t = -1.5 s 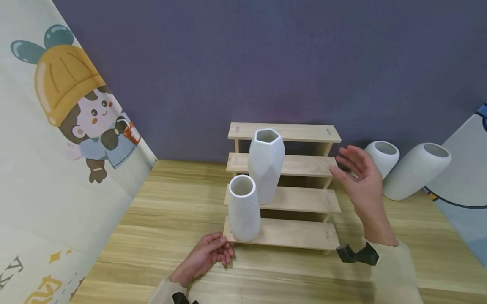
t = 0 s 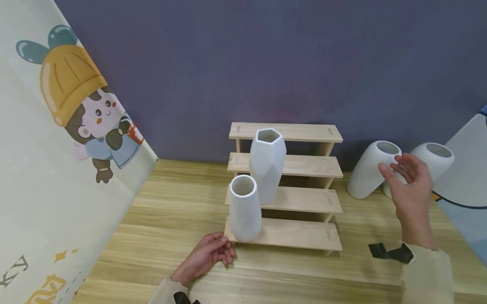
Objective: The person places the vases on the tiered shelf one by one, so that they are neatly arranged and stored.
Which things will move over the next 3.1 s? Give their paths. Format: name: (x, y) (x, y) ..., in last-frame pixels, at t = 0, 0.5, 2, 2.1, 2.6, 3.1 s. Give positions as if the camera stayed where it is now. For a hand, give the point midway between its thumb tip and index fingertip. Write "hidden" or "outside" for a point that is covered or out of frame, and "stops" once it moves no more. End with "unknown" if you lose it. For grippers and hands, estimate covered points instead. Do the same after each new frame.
smooth white rounded vase: (373, 169) (373, 169) (373, 169) (373, 169) (378, 188) (378, 188)
left hand: (230, 245) (229, 245) (222, 257) stops
right hand: (398, 161) (402, 162) (405, 171) (405, 171) (399, 170) (398, 169)

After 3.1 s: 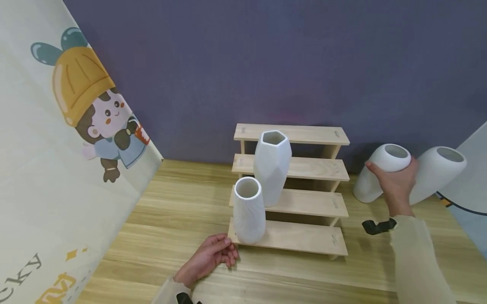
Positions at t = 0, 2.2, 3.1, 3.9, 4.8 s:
smooth white rounded vase: (379, 172) (398, 167) (405, 167) (412, 161) (440, 149)
right hand: (395, 158) (402, 157) (404, 158) (406, 156) (412, 150)

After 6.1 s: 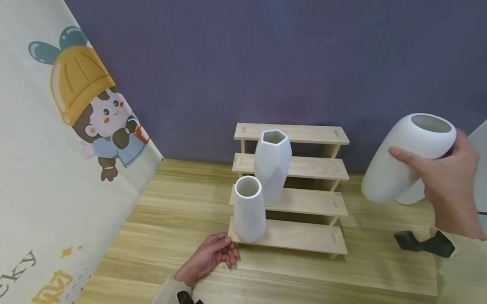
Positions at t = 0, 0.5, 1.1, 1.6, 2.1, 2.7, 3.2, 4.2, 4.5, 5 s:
smooth white rounded vase: (406, 157) (407, 126) (407, 116) (401, 115) (382, 114) (362, 118) (349, 135) (326, 128) (322, 124) (310, 129)
left hand: (234, 246) (247, 234) (247, 234) unknown
right hand: (415, 140) (413, 108) (416, 97) (408, 94) (388, 93) (366, 97) (352, 112) (327, 104) (322, 101) (308, 105)

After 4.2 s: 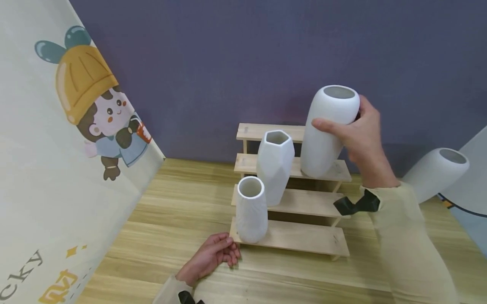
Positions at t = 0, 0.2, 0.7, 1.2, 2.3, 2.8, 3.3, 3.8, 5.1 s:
smooth white rounded vase: (329, 131) (324, 126) (313, 131) (302, 136) (302, 122) (300, 126) (301, 120) stops
right hand: (330, 108) (326, 104) (312, 108) (301, 113) (303, 100) (308, 104) (319, 100) (328, 103) (354, 132)

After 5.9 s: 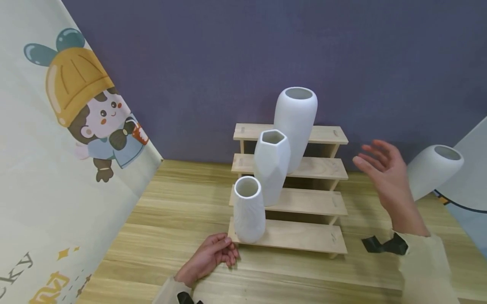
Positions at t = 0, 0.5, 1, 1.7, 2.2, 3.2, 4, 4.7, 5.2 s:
right hand: (370, 151) (387, 164) (404, 177) (433, 193) (454, 199) (460, 188) (454, 173) (448, 166) (446, 162)

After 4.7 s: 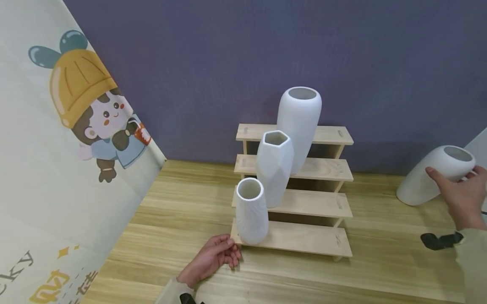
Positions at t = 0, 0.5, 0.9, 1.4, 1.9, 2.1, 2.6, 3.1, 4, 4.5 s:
tall smooth white vase: (435, 175) (434, 174) (433, 174) (434, 174) (434, 174) (434, 174) (437, 177) (439, 174) (439, 165) (431, 144)
left hand: (236, 248) (236, 248) (236, 248) (235, 247) (236, 247) (236, 248) (236, 248) (236, 248) (241, 244) (249, 235)
right hand: (458, 167) (456, 163) (457, 159) (459, 161) (459, 161) (460, 162) (462, 167) (462, 162) (458, 151) (450, 130)

